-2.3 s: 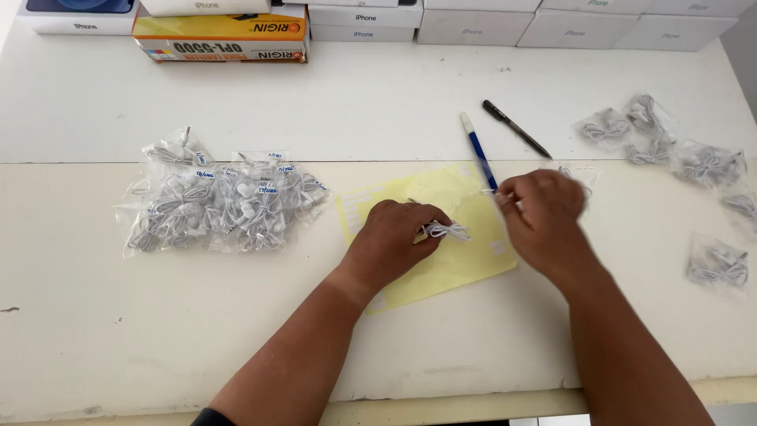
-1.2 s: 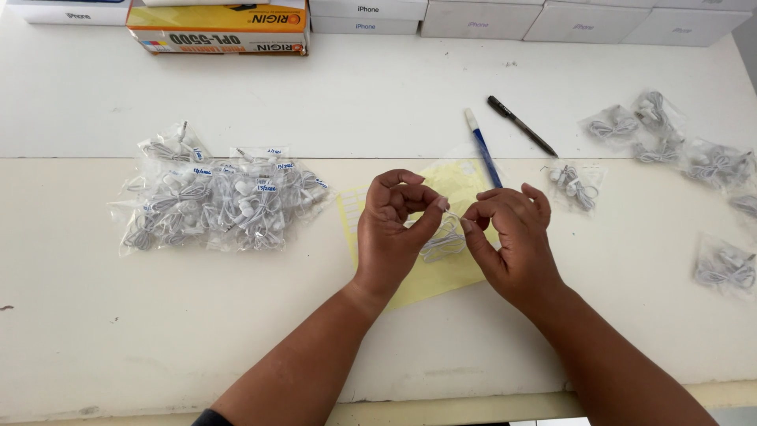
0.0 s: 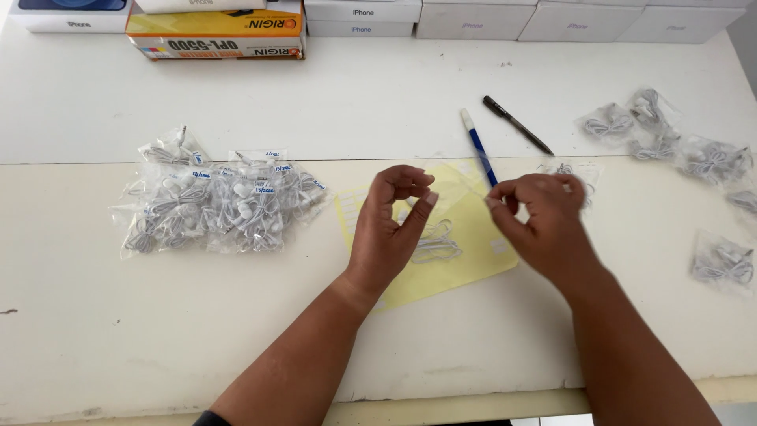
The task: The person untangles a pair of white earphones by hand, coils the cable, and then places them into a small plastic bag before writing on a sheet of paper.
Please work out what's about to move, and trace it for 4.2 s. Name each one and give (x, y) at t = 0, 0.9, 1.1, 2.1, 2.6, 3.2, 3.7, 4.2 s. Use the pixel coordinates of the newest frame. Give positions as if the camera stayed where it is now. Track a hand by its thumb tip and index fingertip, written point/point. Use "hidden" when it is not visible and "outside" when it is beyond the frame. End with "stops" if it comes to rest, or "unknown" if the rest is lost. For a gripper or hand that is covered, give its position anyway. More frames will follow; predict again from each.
white wired earphones: (435, 244) (436, 216) (432, 213) (433, 231) (448, 227) (453, 223) (437, 219) (451, 221)
left hand: (436, 196)/(422, 174) (431, 199)/(423, 180) (424, 192)/(417, 179) (384, 213)/(390, 177) (436, 210)/(444, 196) (448, 211)/(448, 200) (378, 175)/(389, 169) (442, 207)/(373, 174)
right hand: (492, 202)/(495, 200) (456, 241)/(465, 183) (441, 250)/(460, 176) (488, 200)/(497, 189) (456, 210)/(456, 204) (457, 224)/(453, 223) (449, 230)/(445, 230) (459, 220)/(455, 217)

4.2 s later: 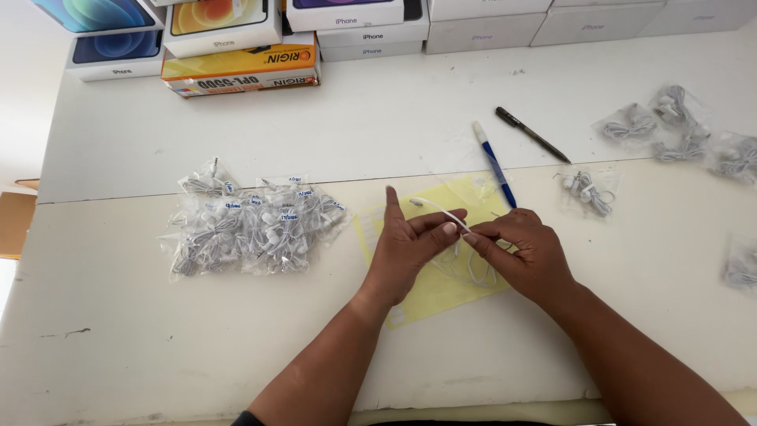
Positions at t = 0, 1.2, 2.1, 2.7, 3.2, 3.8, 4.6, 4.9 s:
white wired earphones: (464, 240) (464, 246) (464, 246) (453, 241) (448, 245) (464, 236) (440, 227) (440, 217)
left hand: (454, 229)/(388, 194) (460, 235)/(389, 190) (469, 244)/(463, 227) (431, 207)/(436, 207) (390, 190)/(396, 191) (461, 229)/(457, 219) (371, 190)/(378, 188) (350, 188)/(363, 177)
right hand: (472, 238)/(468, 235) (466, 242)/(467, 237) (471, 241)/(468, 231) (464, 252)/(464, 233) (468, 253)/(460, 252) (466, 246)/(467, 239) (466, 249)/(468, 245) (470, 236)/(467, 240)

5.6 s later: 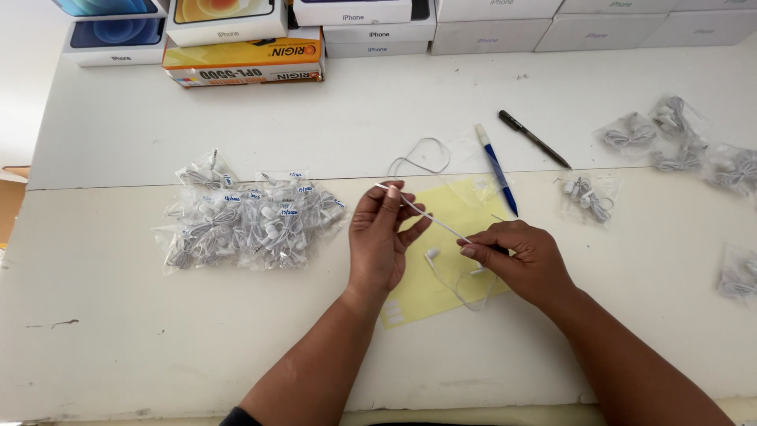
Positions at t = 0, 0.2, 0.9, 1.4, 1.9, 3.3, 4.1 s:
left hand: (391, 190)/(398, 186) (354, 182)/(362, 175) (414, 196)/(425, 181) (370, 179)/(382, 163) (457, 223)/(466, 219) (456, 226)/(460, 223) (460, 240)/(437, 229)
right hand: (465, 249)/(463, 245) (469, 248)/(467, 241) (465, 251)/(462, 254) (485, 255)/(482, 262) (469, 250)/(469, 263) (478, 250)/(468, 262) (473, 248)/(483, 222)

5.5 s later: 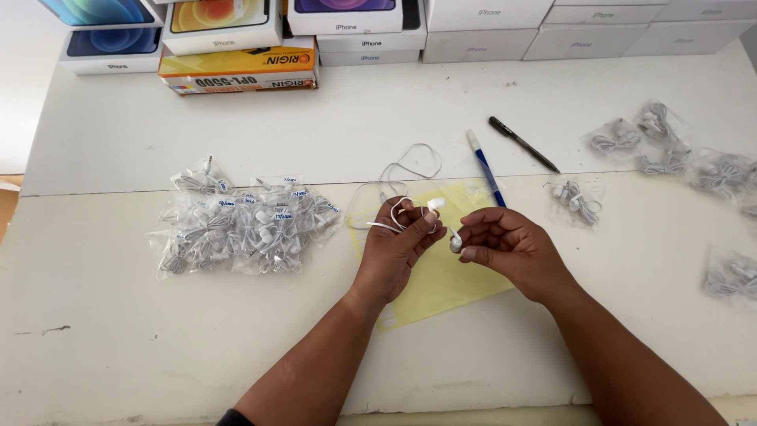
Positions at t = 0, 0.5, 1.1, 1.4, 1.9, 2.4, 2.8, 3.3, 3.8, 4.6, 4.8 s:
white wired earphones: (420, 213) (426, 222) (427, 226) (428, 226) (427, 224) (421, 227) (442, 235) (427, 232) (419, 233) (447, 248) (449, 249)
left hand: (431, 216)/(410, 210) (460, 241)/(436, 211) (455, 238)/(439, 215) (455, 238)/(438, 215) (454, 236)/(436, 215) (461, 254)/(454, 214) (442, 229)/(431, 221) (415, 211)/(395, 176) (378, 200)/(374, 162) (457, 253)/(469, 222) (452, 245)/(445, 200)
right hand: (467, 255)/(465, 222) (468, 246)/(472, 233) (470, 240)/(470, 224) (471, 242)/(474, 224) (471, 238)/(476, 227) (519, 206)/(526, 204) (514, 207)/(508, 202) (468, 252)/(459, 246) (495, 221)/(491, 219) (482, 235)/(480, 231) (479, 239)/(478, 233)

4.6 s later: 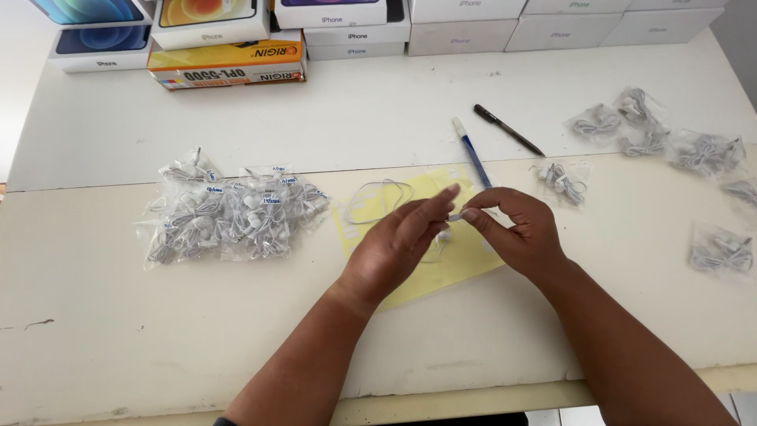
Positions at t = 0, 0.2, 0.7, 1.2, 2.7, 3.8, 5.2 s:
white wired earphones: (435, 225) (438, 225) (439, 223) (436, 223) (451, 227) (432, 228) (438, 225)
left hand: (446, 229)/(455, 195) (440, 220)/(431, 174) (445, 226)/(429, 175) (426, 210)/(440, 189) (455, 235)/(458, 223) (426, 203)/(431, 196) (445, 213)/(443, 207)
right hand: (469, 212)/(468, 208) (467, 215)/(466, 210) (469, 215)/(467, 209) (472, 216)/(475, 215) (475, 212)/(473, 201) (489, 244)/(487, 235) (456, 247)/(454, 194)

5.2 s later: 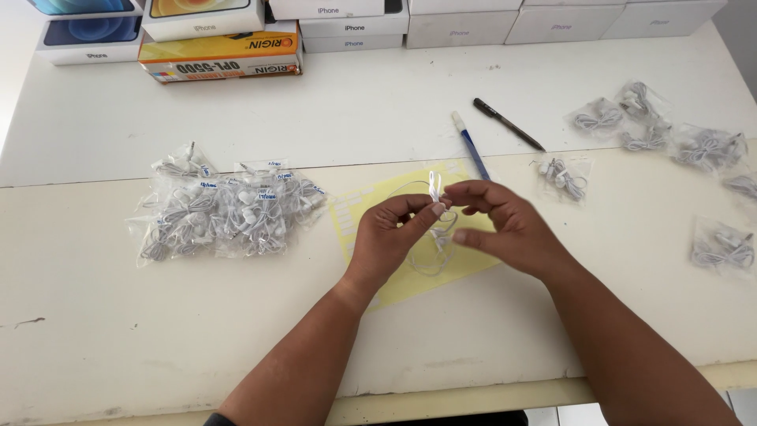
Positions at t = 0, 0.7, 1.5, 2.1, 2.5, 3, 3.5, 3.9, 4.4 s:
white wired earphones: (436, 220) (460, 223) (463, 227) (423, 225) (462, 223) (463, 224) (437, 214) (434, 219) (460, 217)
left hand: (443, 207)/(441, 202) (439, 207)/(439, 200) (457, 228)/(457, 218) (397, 179)/(410, 183) (446, 214)/(450, 207) (461, 227)/(462, 218) (441, 205)/(444, 202) (418, 190)/(425, 191) (452, 217)/(456, 214)
right hand: (454, 243)/(453, 189) (489, 213)/(483, 202) (465, 215)/(470, 201) (449, 255)/(443, 245) (486, 214)/(487, 200) (468, 214)/(475, 205) (441, 262)/(437, 192) (464, 243)/(460, 229) (476, 214)/(483, 200)

